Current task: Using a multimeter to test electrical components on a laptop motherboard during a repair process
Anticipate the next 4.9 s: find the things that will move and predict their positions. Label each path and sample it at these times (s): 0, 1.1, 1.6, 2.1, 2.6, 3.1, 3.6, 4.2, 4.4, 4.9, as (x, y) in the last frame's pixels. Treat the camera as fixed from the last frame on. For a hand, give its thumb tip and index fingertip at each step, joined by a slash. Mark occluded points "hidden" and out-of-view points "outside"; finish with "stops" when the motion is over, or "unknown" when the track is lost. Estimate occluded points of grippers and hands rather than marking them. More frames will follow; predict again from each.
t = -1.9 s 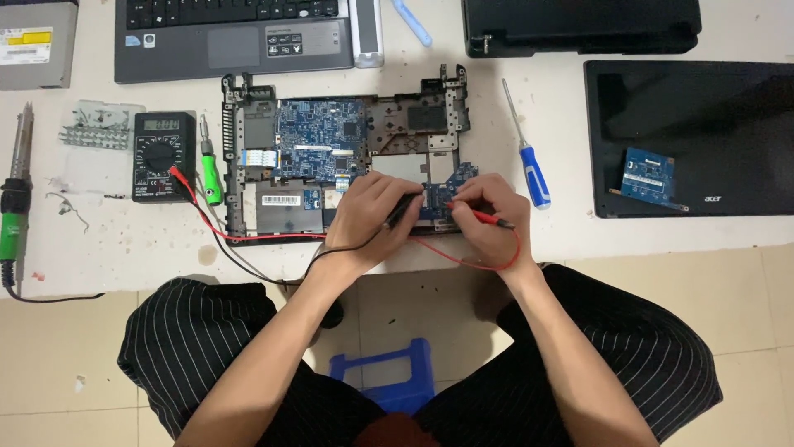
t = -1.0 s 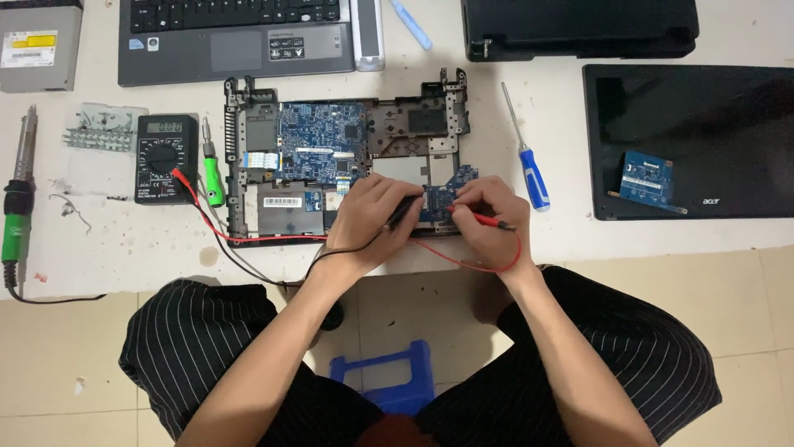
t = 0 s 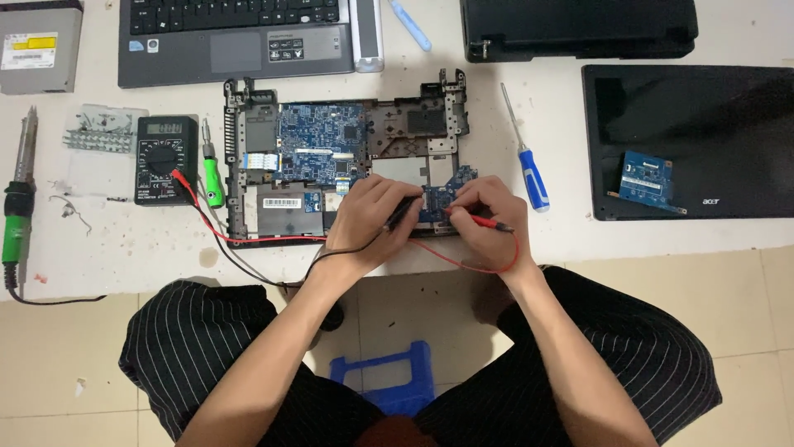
red multimeter probe: (481, 220) (480, 223) (479, 220) (479, 197) (479, 219) (476, 221) (467, 227) (477, 220) (481, 215) (485, 212)
left hand: (420, 199)/(422, 193) (420, 201)/(420, 194) (419, 199)/(422, 193) (420, 201)/(421, 194) (418, 200)/(420, 193) (418, 201)/(422, 194) (421, 201)/(423, 192) (421, 200)/(423, 191) (423, 201)/(430, 183) (435, 217)/(442, 197)
right hand: (453, 206)/(453, 209) (452, 207)/(451, 213) (453, 208)/(451, 207) (450, 196)/(454, 197) (444, 203)/(450, 209) (446, 204)/(449, 212) (440, 208)/(442, 217) (447, 202)/(451, 207) (455, 192)/(453, 187) (465, 187)/(456, 172)

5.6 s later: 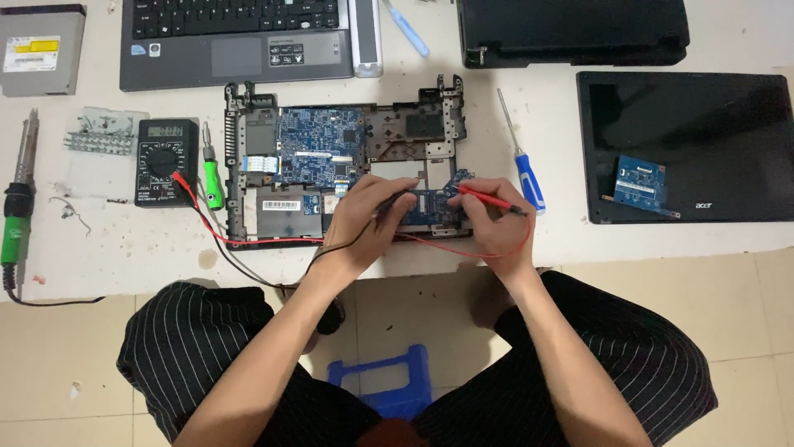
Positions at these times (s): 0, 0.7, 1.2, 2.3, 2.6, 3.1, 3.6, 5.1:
red multimeter probe: (490, 199) (487, 210) (483, 210) stops
left hand: (412, 196)/(417, 181) (421, 205)/(427, 193) stops
right hand: (469, 193)/(461, 188) (467, 201)/(459, 204) (467, 200)/(457, 199) (459, 204)/(451, 200) (464, 201)/(456, 199) (465, 202)/(455, 204) (467, 202)/(457, 196) (462, 202)/(451, 194)

